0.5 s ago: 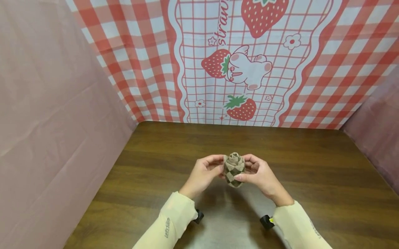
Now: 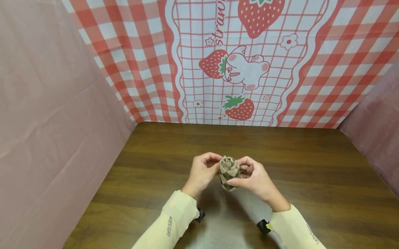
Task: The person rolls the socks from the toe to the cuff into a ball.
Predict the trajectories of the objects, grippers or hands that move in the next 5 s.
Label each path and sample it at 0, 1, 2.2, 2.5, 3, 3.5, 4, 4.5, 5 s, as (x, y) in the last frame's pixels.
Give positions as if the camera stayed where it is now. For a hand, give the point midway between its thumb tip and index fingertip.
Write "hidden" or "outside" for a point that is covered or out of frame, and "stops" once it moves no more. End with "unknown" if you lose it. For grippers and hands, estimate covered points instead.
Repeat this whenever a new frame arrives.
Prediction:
rolled beige and olive checkered socks: (229, 174) (231, 179) (236, 177) (238, 179) (235, 190) (232, 192) (240, 183) (246, 175) (253, 174)
left hand: (228, 161) (233, 164) (231, 163) (229, 165) (236, 171) (239, 170) (243, 170) (247, 170) (248, 176)
right hand: (234, 173) (237, 183) (246, 179) (250, 181) (246, 188) (238, 188) (240, 179) (245, 172) (253, 172)

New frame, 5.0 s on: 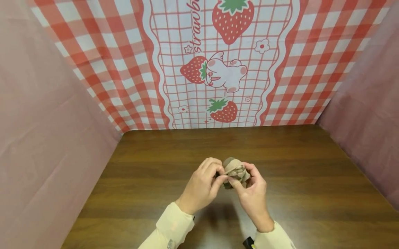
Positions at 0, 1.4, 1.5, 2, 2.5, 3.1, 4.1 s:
rolled beige and olive checkered socks: (235, 172) (235, 175) (236, 174) (244, 168) (242, 170) (233, 168) (223, 173)
left hand: (229, 174) (227, 177) (227, 176) (232, 181) (243, 192) (232, 181) (221, 166)
right hand: (236, 170) (239, 171) (241, 170) (249, 164) (247, 164) (240, 167) (232, 167)

